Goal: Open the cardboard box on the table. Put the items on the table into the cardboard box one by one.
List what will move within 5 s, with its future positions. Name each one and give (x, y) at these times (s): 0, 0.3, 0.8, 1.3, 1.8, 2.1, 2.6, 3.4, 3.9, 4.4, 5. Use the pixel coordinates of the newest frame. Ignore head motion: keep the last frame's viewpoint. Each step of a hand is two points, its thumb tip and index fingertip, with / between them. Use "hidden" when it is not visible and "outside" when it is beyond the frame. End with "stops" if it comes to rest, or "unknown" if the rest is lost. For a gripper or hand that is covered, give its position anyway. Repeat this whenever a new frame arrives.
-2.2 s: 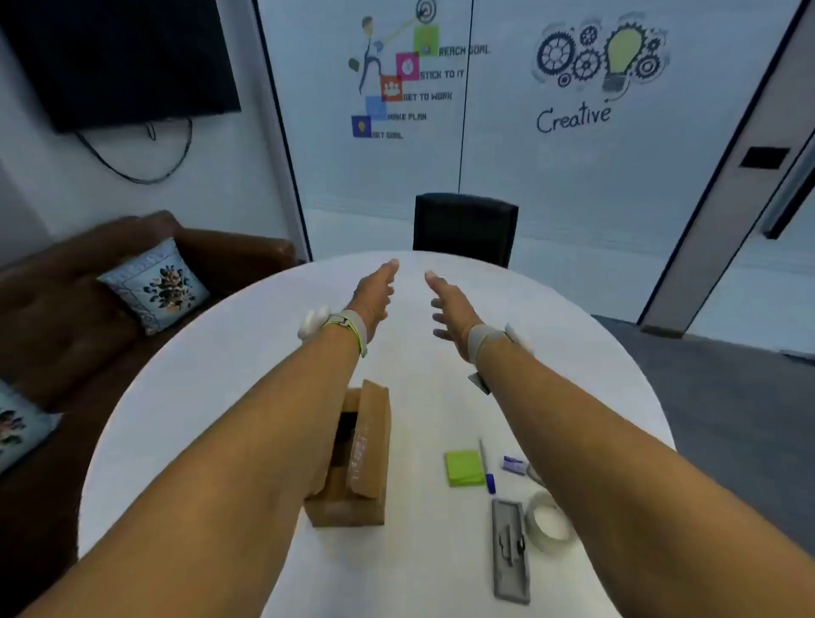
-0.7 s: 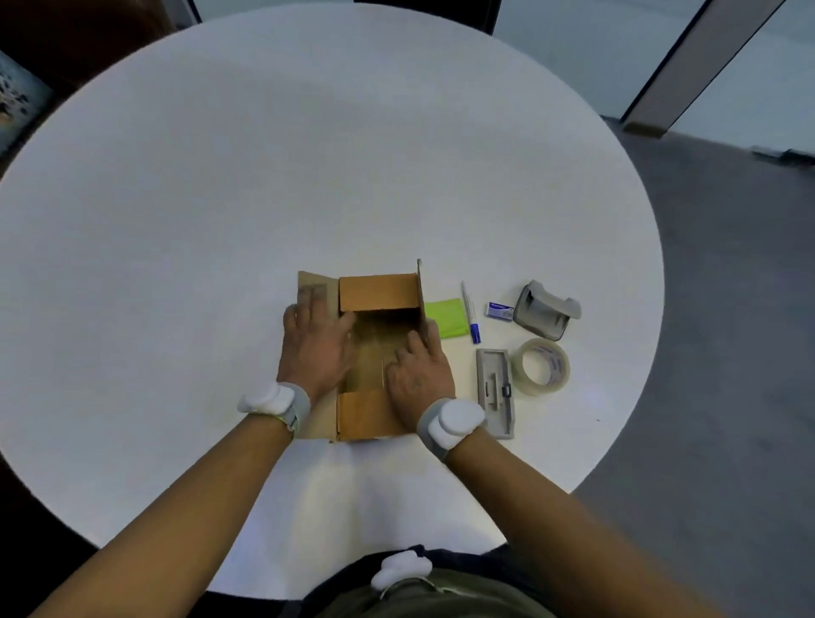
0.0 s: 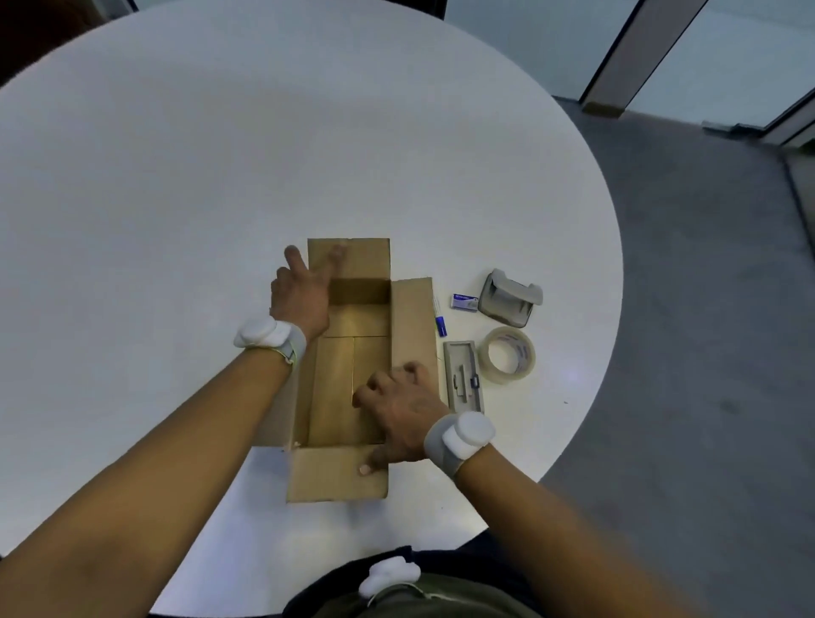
gray hole punch: (508, 298) (508, 298) (472, 252) (343, 336) (352, 334) stops
gray rectangular compass case: (463, 381) (463, 381) (463, 381) (463, 381) (463, 381) (463, 379) (427, 288) (345, 385) (336, 395) (345, 394) (345, 394)
green sticky note pad: (426, 312) (426, 312) (426, 312) (426, 312) (426, 312) (426, 312) (426, 312) (426, 312) (426, 312) (426, 312) (430, 265)
left hand: (310, 309)/(340, 251) (330, 306)/(339, 285) (325, 291)/(341, 280) (326, 288)/(337, 277) (317, 289)/(326, 277) stops
right hand: (365, 461)/(362, 402) (413, 334)/(423, 318) (499, 274)/(489, 237) (342, 344)/(350, 329) (459, 293)/(464, 299) (447, 384)/(473, 371) (409, 298)/(438, 272) (325, 405)/(343, 388) (353, 390)/(348, 388) (439, 299)/(442, 285) (419, 292)/(448, 253)

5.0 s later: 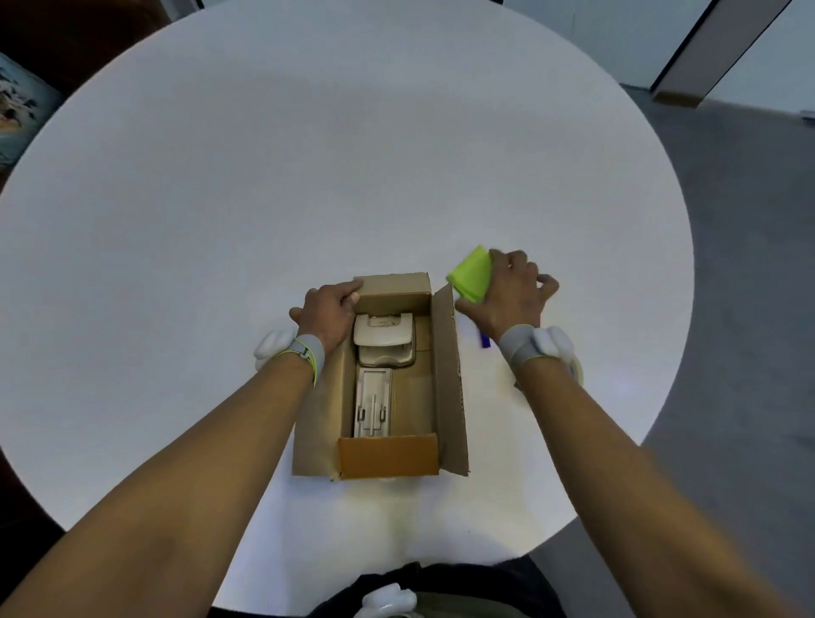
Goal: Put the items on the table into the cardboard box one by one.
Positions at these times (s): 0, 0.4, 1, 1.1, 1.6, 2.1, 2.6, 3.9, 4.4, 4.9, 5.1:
green sticky note pad: (470, 274) (385, 422) (399, 428) (399, 425) (411, 419) stops
white marker with blue cap: (484, 336) (484, 336) (484, 336) (484, 336) (484, 336) (483, 267) (402, 341) (409, 353) stops
small blue and white eraser: (504, 313) (504, 313) (504, 313) (504, 313) (504, 313) (504, 313) (504, 313) (472, 266) (433, 333) (399, 389) (399, 389)
roll of clear tape: (567, 373) (567, 373) (567, 373) (567, 373) (567, 373) (567, 373) (567, 373) (567, 373) (567, 373) (567, 373) (549, 355)
right hand: (456, 304)/(491, 263) (395, 393)/(399, 382) (411, 414)/(409, 395) (417, 447)/(419, 425) (481, 296)/(489, 310) (475, 297)/(487, 299) (416, 362)/(419, 335) (461, 270)/(474, 251) (395, 376)/(415, 354) (406, 366)/(413, 358) (494, 317)/(507, 319)

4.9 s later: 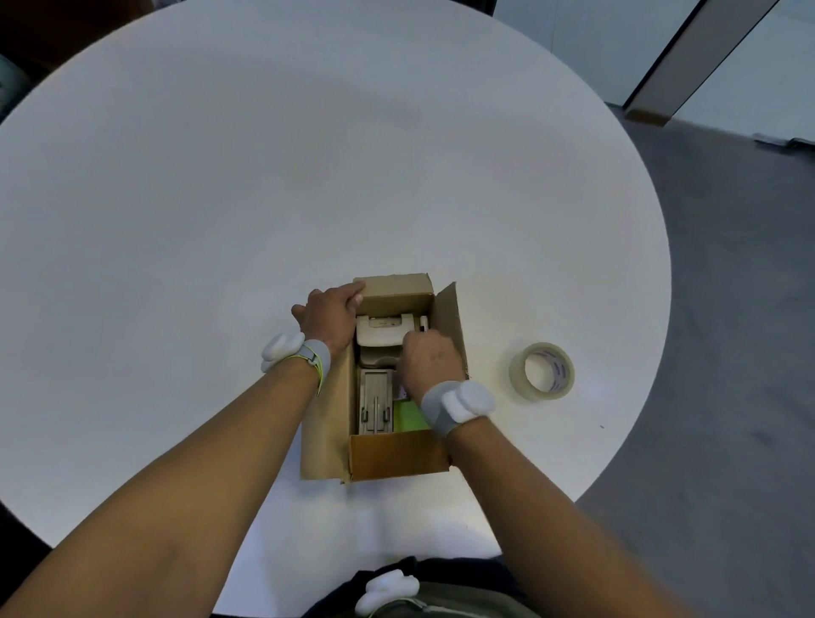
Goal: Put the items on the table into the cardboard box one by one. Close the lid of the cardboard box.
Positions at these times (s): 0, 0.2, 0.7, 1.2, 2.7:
roll of clear tape: (541, 371) (532, 353) (499, 291) (397, 394) hidden
left hand: (355, 293)/(362, 283) (355, 294)/(362, 284) (357, 293)/(363, 284) (357, 296)/(364, 286) (386, 340)/(376, 320)
right hand: (409, 362)/(415, 354) (496, 315)/(508, 316) (476, 313)/(486, 290) (400, 405)/(398, 412) (399, 392)/(422, 351)

